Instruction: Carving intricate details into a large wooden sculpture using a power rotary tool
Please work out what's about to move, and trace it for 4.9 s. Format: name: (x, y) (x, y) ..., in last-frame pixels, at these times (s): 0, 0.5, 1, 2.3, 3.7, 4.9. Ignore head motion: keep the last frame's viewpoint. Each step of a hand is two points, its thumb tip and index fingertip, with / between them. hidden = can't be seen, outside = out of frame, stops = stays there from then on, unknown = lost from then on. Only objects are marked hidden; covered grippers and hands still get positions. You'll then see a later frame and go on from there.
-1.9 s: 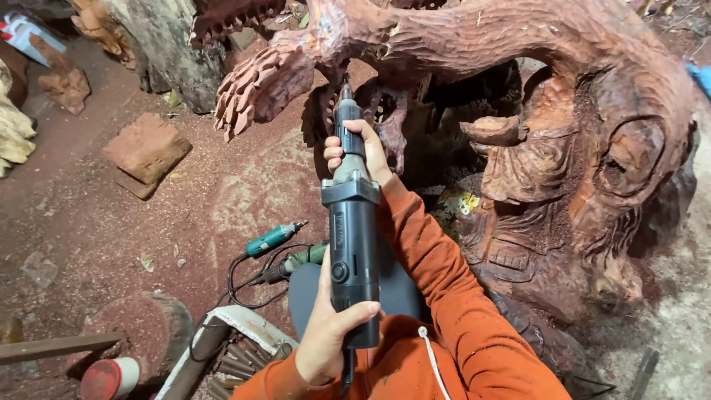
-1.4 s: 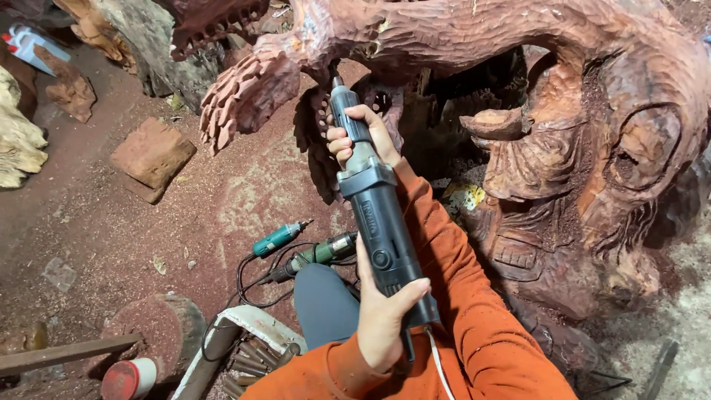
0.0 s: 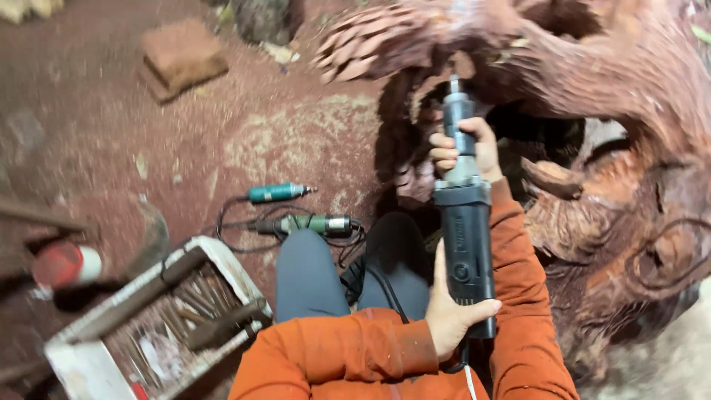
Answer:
large black die grinder: (464, 211) (466, 196) (471, 206) (502, 266) (322, 268) (384, 243)
left hand: (499, 302)/(443, 234) (489, 286)/(444, 221) (466, 316)/(441, 241) (453, 191)/(460, 171) (317, 301)/(336, 287) (375, 291)/(393, 279)
right hand: (462, 123)/(441, 120) (466, 109)/(460, 128) (491, 139)/(455, 113) (567, 217)/(541, 172) (397, 149)/(412, 98) (396, 146)/(396, 130)

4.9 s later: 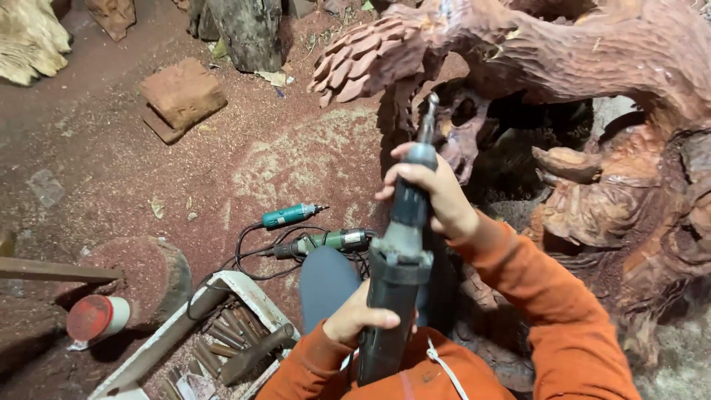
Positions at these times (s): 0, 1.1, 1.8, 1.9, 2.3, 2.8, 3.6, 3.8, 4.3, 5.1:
large black die grinder: (399, 267) (436, 198) (436, 199) (432, 196) (433, 200) (428, 192) (399, 206) (400, 213) (392, 203) (387, 202)
left hand: (397, 317)/(414, 301) (462, 231)/(451, 224) (464, 234)/(446, 224) (464, 231)/(446, 224) (466, 236)/(446, 226) (460, 222)/(439, 216) (421, 250)/(399, 222) (430, 251)/(405, 227) (413, 246)/(393, 220) (411, 250)/(390, 223)
right hand: (397, 168)/(395, 152) (415, 105)/(417, 108) (417, 107)/(416, 109) (416, 106)/(417, 109) (416, 106)/(416, 111) (412, 103)/(411, 108) (406, 116)/(411, 114) (404, 120)/(409, 118) (407, 113)/(413, 112) (404, 113)/(409, 111)

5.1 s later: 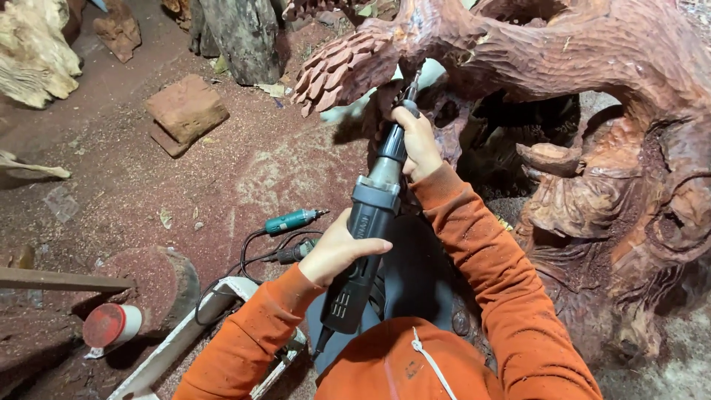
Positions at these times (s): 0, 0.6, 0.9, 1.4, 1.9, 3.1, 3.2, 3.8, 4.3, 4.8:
large black die grinder: (374, 202) (373, 209) (374, 215) (373, 203) (379, 211) (377, 214) (377, 211) (386, 215) (383, 203) (471, 213)
left hand: (397, 247)/(378, 222) (397, 249)/(376, 225) (405, 253)/(383, 231) (405, 231)/(385, 228) (410, 247)/(387, 231) (412, 249)/(386, 236) (411, 247)/(386, 235) (413, 252)/(393, 233) (416, 237)/(385, 222) (505, 246)/(488, 231)
right hand: (388, 117)/(393, 115) (379, 117)/(388, 115) (378, 122)/(388, 120) (382, 114)/(383, 121) (379, 121)/(384, 123) (379, 125)/(385, 125) (380, 125)/(387, 125) (383, 124)/(389, 125) (386, 117)/(382, 120) (430, 127)/(436, 106)

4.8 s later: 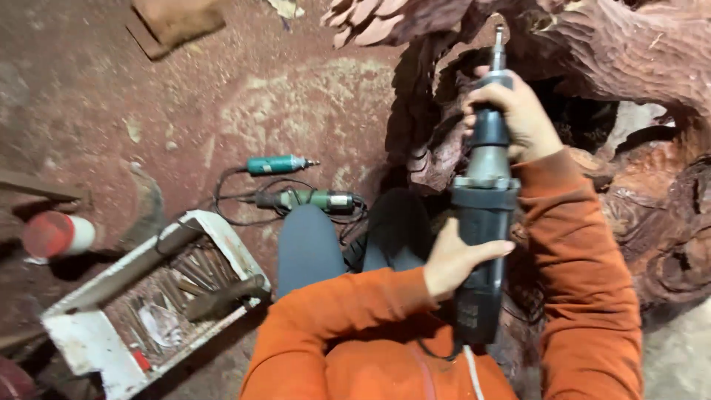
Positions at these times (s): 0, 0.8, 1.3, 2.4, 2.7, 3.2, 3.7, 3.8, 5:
large black die grinder: (484, 202) (461, 199) (383, 166) (385, 160) (399, 154) (404, 169) (387, 164) (385, 164) (409, 177)
left hand: (511, 245)/(494, 225) (472, 253)/(452, 215) (378, 257)/(360, 195) (389, 247)/(353, 163) (411, 243)/(375, 163) (420, 257)/(381, 177) (384, 252)/(359, 174) (382, 251)/(358, 176) (412, 266)/(379, 185)
right hand: (468, 94)/(480, 70) (499, 83)/(482, 63) (435, 59)/(424, 42) (441, 52)/(426, 50) (446, 47)/(430, 56) (444, 60)/(429, 69) (434, 62)/(418, 69) (432, 62)/(416, 68) (455, 79)/(443, 77)

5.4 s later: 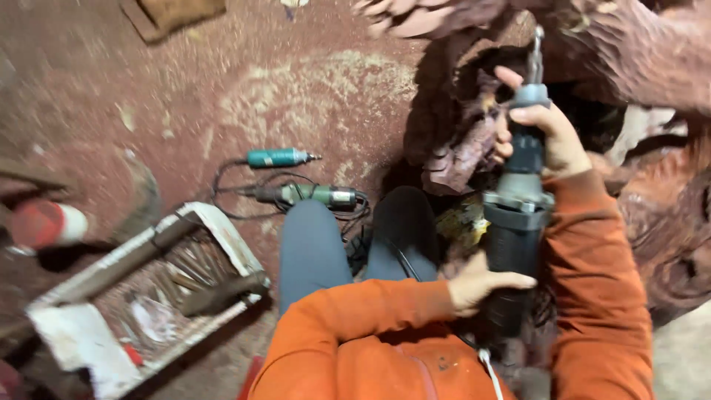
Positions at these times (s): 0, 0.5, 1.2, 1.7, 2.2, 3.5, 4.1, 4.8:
large black die grinder: (515, 213) (546, 184) (546, 177) (550, 180) (539, 180) (534, 169) (529, 164) (525, 160)
left hand: (529, 283)/(526, 257) (570, 255)/(577, 238) (571, 244)/(576, 230) (575, 250)/(578, 237) (563, 242)/(564, 224) (560, 230)/(559, 219) (553, 224)/(551, 210) (550, 223)/(547, 207)
right hand: (515, 118)/(497, 70) (507, 98)/(521, 78) (506, 88)/(523, 69) (507, 98)/(527, 79) (504, 93)/(521, 73) (499, 79)/(516, 61) (498, 74)/(517, 56) (492, 72)/(502, 72)

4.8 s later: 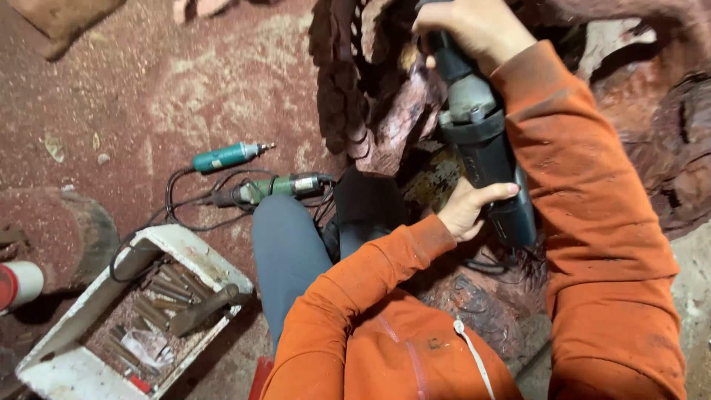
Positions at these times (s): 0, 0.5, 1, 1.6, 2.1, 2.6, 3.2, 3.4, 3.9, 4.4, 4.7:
large black die grinder: (474, 124) (465, 128) (471, 139) (483, 180) (507, 263) (471, 247) (439, 192) (443, 187) (447, 178) stops
left hand: (513, 187)/(510, 168) (508, 196)/(503, 175) (513, 205)/(506, 187) (511, 251)/(499, 223) (421, 24)/(424, 15) (476, 302)/(476, 249) (475, 241)/(470, 224) (482, 235)/(471, 219) (486, 221)/(469, 209) stops

